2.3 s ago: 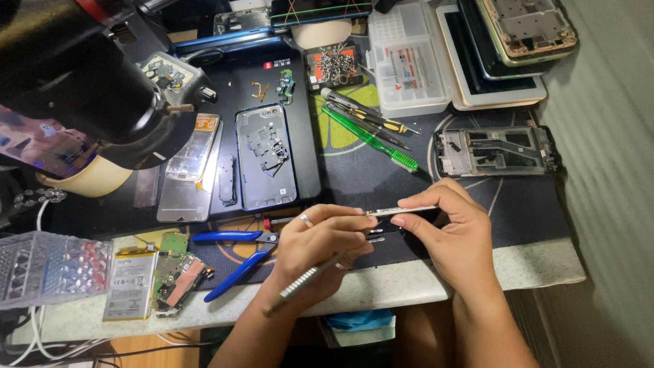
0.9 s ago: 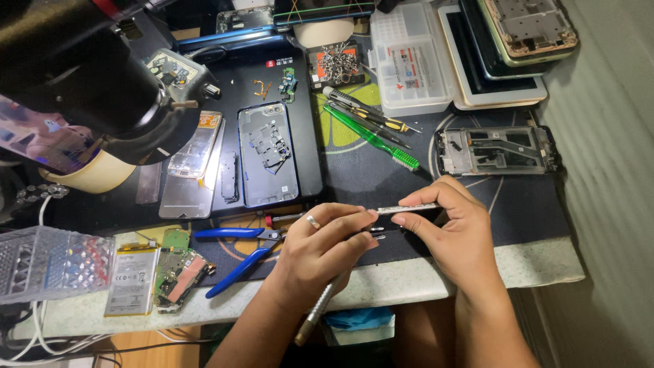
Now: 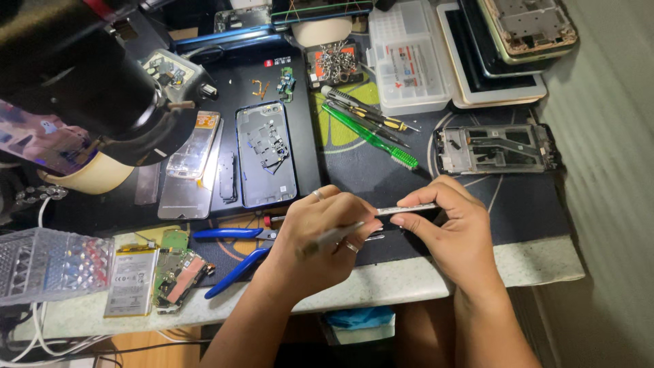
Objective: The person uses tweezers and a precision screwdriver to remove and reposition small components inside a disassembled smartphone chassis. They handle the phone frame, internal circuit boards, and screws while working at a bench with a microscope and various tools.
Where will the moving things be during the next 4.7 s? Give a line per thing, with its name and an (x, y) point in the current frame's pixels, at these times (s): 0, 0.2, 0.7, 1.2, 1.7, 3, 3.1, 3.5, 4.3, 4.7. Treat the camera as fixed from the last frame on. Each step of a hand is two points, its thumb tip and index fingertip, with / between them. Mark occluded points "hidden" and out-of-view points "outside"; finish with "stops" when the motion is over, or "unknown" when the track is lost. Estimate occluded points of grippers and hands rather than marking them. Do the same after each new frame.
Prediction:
metal precision knife with ribbed handle: (332, 237) (328, 224) (317, 273) (310, 284) (313, 295) (330, 183) (329, 192) (309, 264) (305, 244) (299, 250)
left hand: (378, 229)/(372, 229) (373, 222)/(359, 218) (369, 225)/(357, 231) (362, 233)/(356, 233) (364, 233)/(357, 236) (369, 210)/(350, 203) (367, 216)/(348, 206) (350, 234)/(357, 235) (365, 229)/(352, 226) (366, 229)/(349, 229)
right hand: (394, 219)/(405, 205) (392, 219)/(405, 205) (392, 216)/(405, 201) (392, 217)/(405, 202) (393, 217)/(405, 204) (394, 221)/(407, 206) (393, 220)/(407, 205) (394, 217)/(407, 202) (397, 218)/(409, 204) (406, 236)/(427, 220)

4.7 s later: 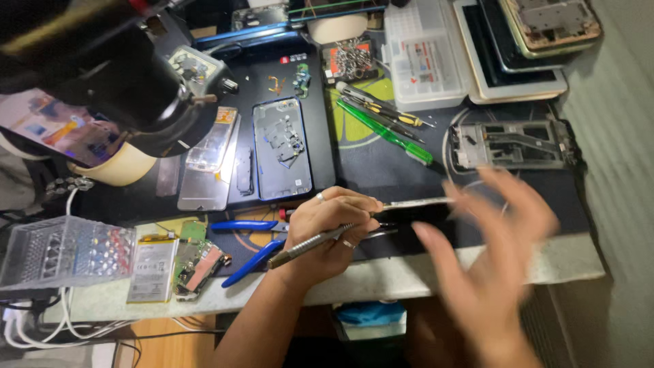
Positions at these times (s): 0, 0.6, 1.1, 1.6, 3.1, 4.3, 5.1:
white smartphone chassis: (421, 205) (419, 208) (419, 207) (416, 206) (404, 215) (398, 215) (394, 215)
metal precision knife with ribbed handle: (313, 242) (317, 240) (317, 243) (316, 237) (308, 269) (336, 312) (333, 242)
left hand: (380, 223)/(362, 222) (380, 220)/(364, 221) (375, 224)/(365, 222) (377, 219)/(360, 216) (377, 231)/(360, 232) (375, 240)/(374, 234) (379, 225)/(369, 222)
right hand: (419, 230)/(441, 214) (293, 261)/(296, 250) (292, 261)/(294, 252) (313, 342)/(310, 332) (396, 203)/(402, 203) (394, 204)/(401, 204) (389, 207)/(397, 205)

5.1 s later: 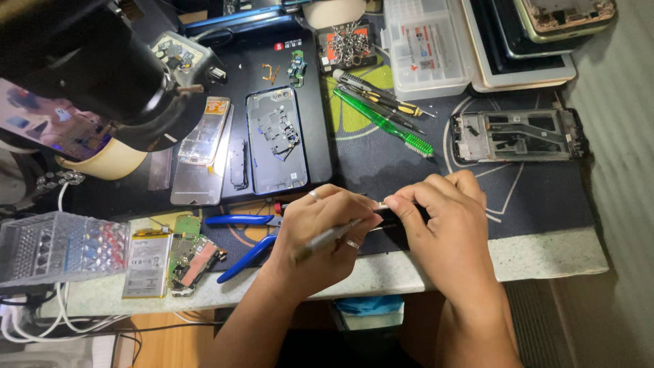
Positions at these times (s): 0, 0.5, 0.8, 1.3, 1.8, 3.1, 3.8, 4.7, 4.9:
white smartphone chassis: (392, 210) (394, 211) (394, 212) (398, 202) (421, 204) (422, 204) (422, 203) (417, 207) (413, 207)
metal precision knife with ribbed handle: (329, 237) (341, 188) (340, 167) (333, 177) (344, 185) (332, 193) (328, 196) (328, 172) (327, 172)
long metal tweezers: (380, 226) (380, 226) (380, 226) (380, 226) (385, 221) (490, 186) (484, 191) (479, 198) (474, 202)
left hand: (377, 220)/(366, 217) (380, 210)/(360, 203) (376, 205)/(357, 195) (380, 204)/(369, 192) (382, 204)/(374, 195) (383, 210)/(371, 200) (381, 211)/(369, 199) (378, 199)/(362, 192) (379, 200)/(361, 194)
right hand: (388, 201)/(396, 198) (388, 202)/(397, 200) (390, 201)/(398, 202) (412, 194)/(410, 185) (361, 252)/(352, 240) (474, 189)/(500, 174) (456, 193)/(475, 185) (445, 202)/(461, 194) (443, 208)/(458, 194)

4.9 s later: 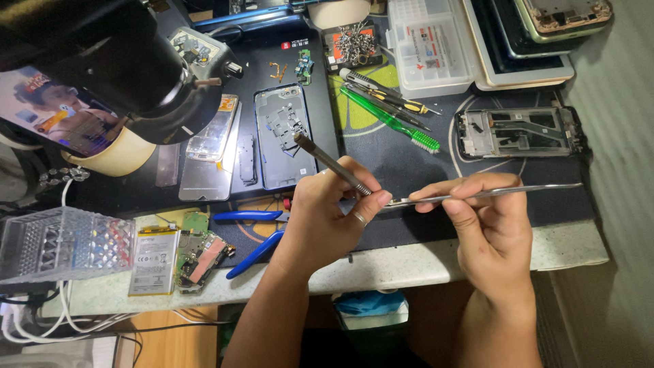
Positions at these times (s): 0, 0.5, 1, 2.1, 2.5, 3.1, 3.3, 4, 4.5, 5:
white smartphone chassis: (421, 201) (409, 205) (409, 213) (409, 211) (408, 211) (410, 216) (410, 216) (425, 212) stops
metal precision knife with ribbed handle: (336, 168) (340, 179) (312, 254) (321, 292) (322, 294) (318, 232) (316, 216) (320, 200) (325, 196) (326, 191)
long metal tweezers: (484, 193) (475, 220) (472, 213) (473, 207) (471, 206) (473, 209) (475, 209) (502, 261) (487, 262) (475, 269)
left hand: (388, 195)/(370, 189) (388, 203)/(374, 196) (380, 233)/(362, 230) (376, 237)/(368, 233) (374, 237)/(366, 233) (381, 230)/(368, 228) (380, 223)/(365, 218) (381, 213)/(367, 211) stops
right hand: (450, 202)/(464, 188) (434, 214)/(444, 206) (440, 215)/(445, 203) (440, 209)/(449, 199) (439, 207)/(448, 198) (440, 214)/(446, 204) (442, 215)/(451, 204) (473, 242)/(497, 244) (453, 236)/(471, 245) (450, 234)/(464, 252)

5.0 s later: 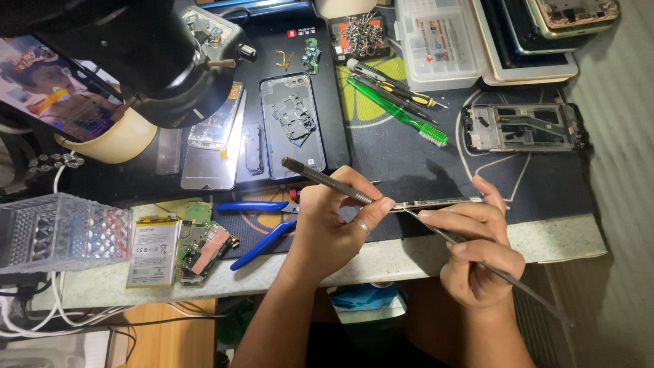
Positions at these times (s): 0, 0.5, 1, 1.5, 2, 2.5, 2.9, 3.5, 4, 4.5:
white smartphone chassis: (433, 204) (432, 206) (415, 207) stops
metal precision knife with ribbed handle: (332, 183) (332, 189) (339, 215) (302, 234) (321, 297) (323, 279) (313, 242) (305, 230) (308, 239) (310, 236)
long metal tweezers: (482, 262) (457, 256) (478, 194) (466, 196) (471, 196) (470, 198) (467, 200) stops
left hand: (391, 201)/(376, 200) (393, 208)/(377, 204) (395, 214)/(382, 212) (377, 215)/(359, 211) (381, 243)/(381, 235) (381, 233)/(377, 231) (386, 230)/(372, 219) (378, 232)/(355, 219) (360, 224)/(344, 212) (373, 227)/(356, 223)
right hand: (456, 228)/(472, 245) (442, 240)/(454, 252) (443, 200)/(454, 193) (439, 200)/(449, 193) (438, 201)/(447, 192) (437, 203)/(446, 194) stops

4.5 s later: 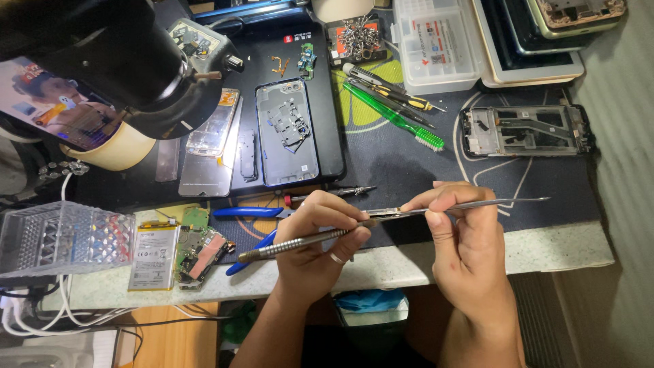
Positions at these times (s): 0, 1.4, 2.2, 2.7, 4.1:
metal precision knife with ribbed handle: (304, 241) (315, 217) (314, 217) (315, 216) (290, 199)
left hand: (367, 233)/(350, 229) (365, 220)/(353, 213) (365, 220)/(352, 210) (367, 219)/(354, 209) (319, 196)/(310, 185)

